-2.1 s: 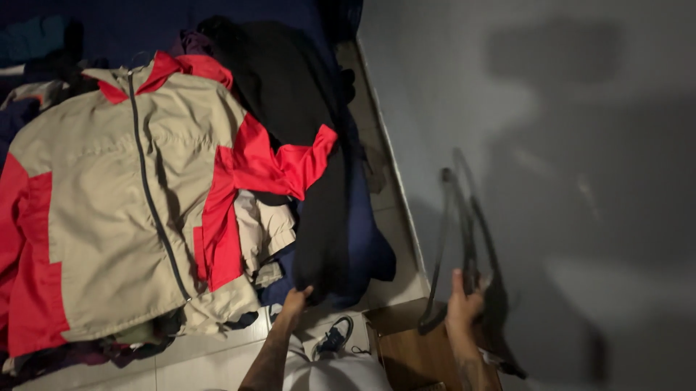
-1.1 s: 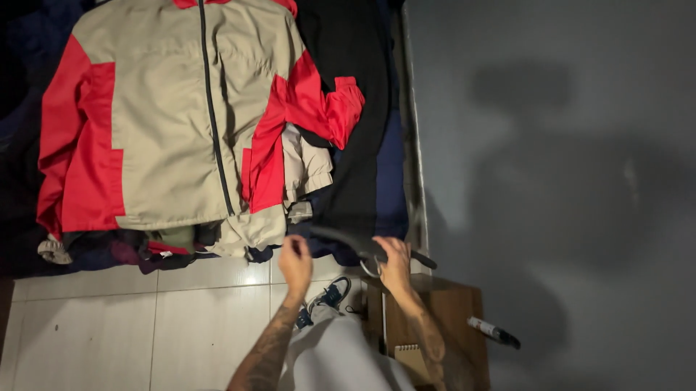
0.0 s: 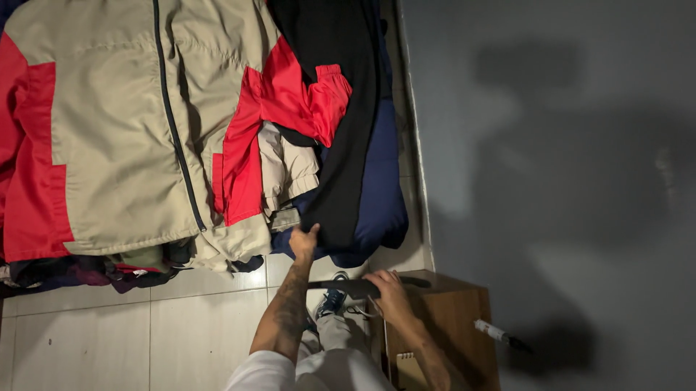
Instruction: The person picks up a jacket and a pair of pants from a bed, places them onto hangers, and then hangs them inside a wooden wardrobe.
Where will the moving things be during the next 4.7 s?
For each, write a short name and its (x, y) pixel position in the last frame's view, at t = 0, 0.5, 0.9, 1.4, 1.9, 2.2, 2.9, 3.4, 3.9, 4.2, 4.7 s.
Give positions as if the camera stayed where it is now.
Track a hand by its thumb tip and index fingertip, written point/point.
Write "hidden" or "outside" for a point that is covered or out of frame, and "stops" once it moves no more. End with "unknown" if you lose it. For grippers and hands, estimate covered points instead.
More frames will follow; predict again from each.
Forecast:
black suit hanger: (364, 287) (372, 308) (365, 293) (358, 257) (352, 245) (345, 250) (343, 248) (373, 221) (378, 216) (368, 214) (369, 204)
black pants: (350, 147) (367, 149) (361, 157) (359, 153) (357, 153) (358, 155) (359, 152) (353, 171) (354, 161) (360, 161) (362, 178)
left hand: (317, 223)/(303, 224) (359, 243)/(347, 232) (348, 260)/(343, 250) (326, 261)/(312, 256) (316, 264)/(311, 265) (325, 258)/(321, 254) (339, 251)/(333, 248) (356, 320)/(355, 304) (319, 258)/(300, 243) (336, 220)/(328, 218) (356, 256)/(347, 249)
right hand: (375, 296)/(362, 277) (387, 312)/(377, 299) (380, 304)/(366, 282) (374, 280)/(361, 257) (370, 254)/(358, 235) (362, 258)/(357, 243) (362, 256)/(350, 240) (386, 232)/(373, 209) (398, 238)/(390, 209) (388, 229)/(385, 209) (391, 216)/(382, 196)

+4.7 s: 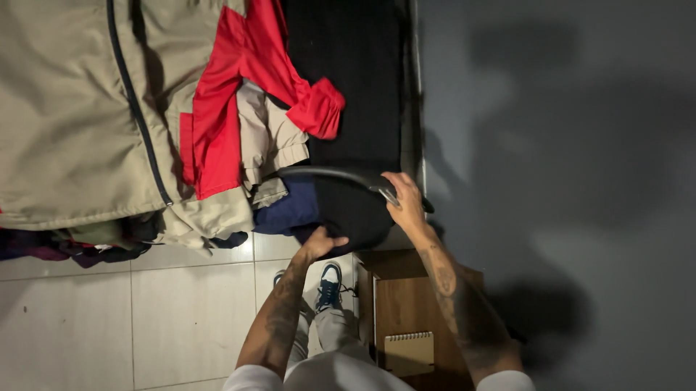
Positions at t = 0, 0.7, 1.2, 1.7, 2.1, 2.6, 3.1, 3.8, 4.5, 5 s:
black suit hanger: (364, 182) (387, 168) (444, 128) outside outside outside hidden outside outside outside
black pants: (359, 152) (358, 188) (368, 201) (397, 244) (430, 278) (428, 345) (429, 375) outside (531, 254) (590, 143)
left hand: (347, 238)/(338, 230) (345, 240)/(339, 233) (339, 243)/(332, 235) (319, 241)/(315, 238) (368, 213)/(357, 137) (397, 230)/(395, 170) (261, 191)/(292, 188) outside/(659, 261) outside outside
right hand: (388, 197)/(380, 174) (410, 186)/(401, 158) (455, 139)/(471, 124) outside outside outside outside unknown

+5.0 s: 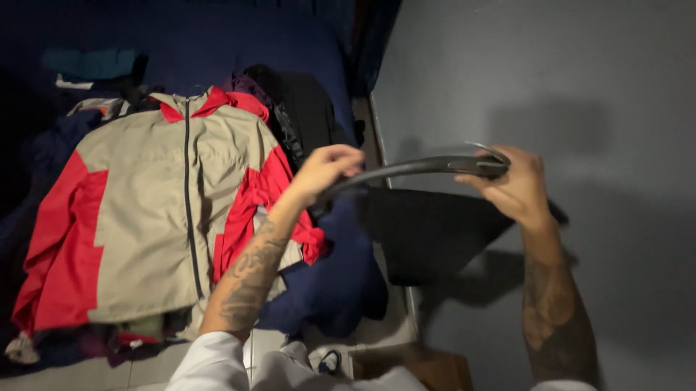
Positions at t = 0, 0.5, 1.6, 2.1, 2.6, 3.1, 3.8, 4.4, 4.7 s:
black suit hanger: (468, 166) (452, 98) (432, 107) (452, 119) (440, 129) (418, 129) (431, 139) (413, 136) (418, 146)
black pants: (435, 234) (411, 159) (396, 132) (407, 151) (400, 154) (387, 144) (399, 173) (386, 191) (390, 200)
black blazer: (304, 119) (304, 119) (306, 128) (318, 154) (325, 154) (322, 146) (312, 90) (306, 134) (303, 163)
left hand: (359, 157)/(363, 155) (295, 140)/(291, 138) (306, 146)/(308, 140) (321, 220)/(326, 223) (297, 147)/(284, 145) (303, 146)/(297, 149) (312, 63)/(325, 59) (281, 104)/(279, 96) (271, 171)/(263, 162)
right hand: (462, 178)/(477, 164) (442, 114)/(464, 102) (431, 113)/(440, 104) (444, 119)/(458, 124) (436, 137)/(443, 135) (412, 136)/(424, 130) (428, 149)/(441, 139) (409, 144)/(424, 143) (413, 157)/(432, 152)

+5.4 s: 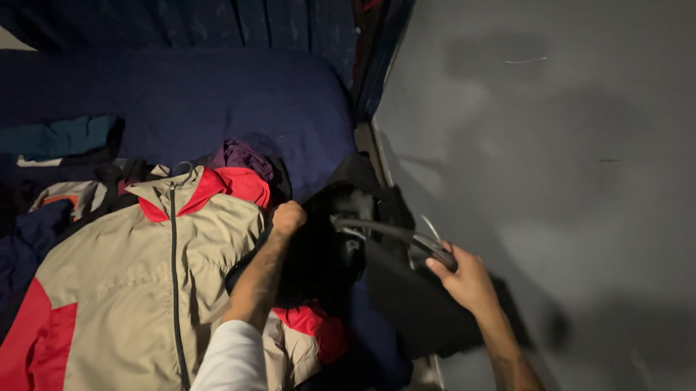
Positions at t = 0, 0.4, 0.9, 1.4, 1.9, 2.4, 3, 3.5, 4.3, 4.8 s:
black suit hanger: (426, 245) (408, 250) (448, 260) (530, 323) outside outside hidden hidden hidden hidden
black pants: (419, 304) (404, 312) (415, 357) outside outside outside hidden hidden hidden hidden
black blazer: (321, 250) (324, 253) (364, 277) (377, 313) outside outside hidden hidden hidden hidden
left hand: (295, 213)/(294, 214) (322, 209)/(314, 200) (429, 260)/(417, 256) (458, 355)/(425, 320) outside outside unknown
right hand: (428, 263)/(438, 250) (413, 268)/(421, 253) (434, 265)/(438, 278) (490, 310)/(501, 338) outside outside unknown

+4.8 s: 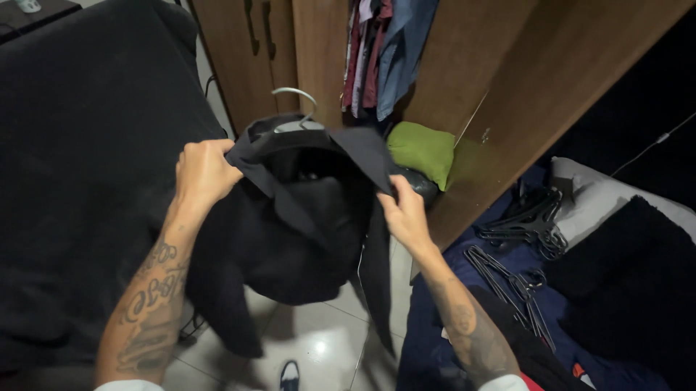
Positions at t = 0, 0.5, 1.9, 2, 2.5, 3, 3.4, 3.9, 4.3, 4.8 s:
black suit hanger: (299, 133) (298, 143) (383, 132) (380, 127) (382, 140) (351, 117) (357, 109) (384, 125) (427, 118) (472, 118)
black pants: (315, 239) (360, 199) (353, 187) (348, 184) hidden hidden hidden hidden hidden hidden
black blazer: (294, 223) (341, 197) (336, 196) (332, 199) (334, 206) (346, 196) (339, 198) (327, 197) (361, 197) (391, 187)
left hand: (236, 161)/(236, 171) (272, 188)/(275, 180) (294, 155)/(289, 125) (298, 160)/(303, 109) (379, 137)/(348, 114) (341, 68)/(330, 89) (353, 46)/(339, 67) (437, 55)/(396, 74) (300, 149)/(298, 95) (276, 96)/(282, 94)
right hand: (382, 192)/(382, 180) (424, 150)/(423, 131) (406, 167)/(403, 155) (409, 169)/(403, 155) (411, 177)/(395, 154) (424, 196)/(445, 178) (431, 216)/(444, 190) (370, 143)/(374, 120) (407, 147)/(421, 118) (447, 142)/(466, 130)

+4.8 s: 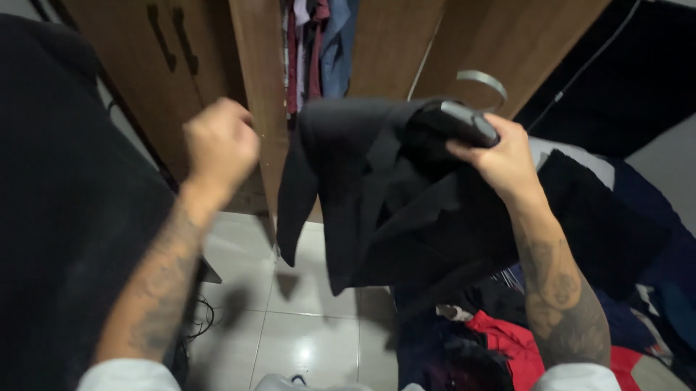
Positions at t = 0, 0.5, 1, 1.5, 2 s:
black suit hanger: (465, 122) (483, 84) (482, 37) outside outside
black blazer: (397, 201) (413, 189) (406, 169) (389, 76) (393, 12)
left hand: (241, 124)/(249, 122) (375, 216)/(364, 197) (364, 212)/(364, 217) (411, 112)/(386, 60) (389, 26)/outside
right hand: (445, 148)/(461, 133) (446, 123)/(460, 111) (448, 54)/(461, 58) (411, 6)/(429, 5) outside

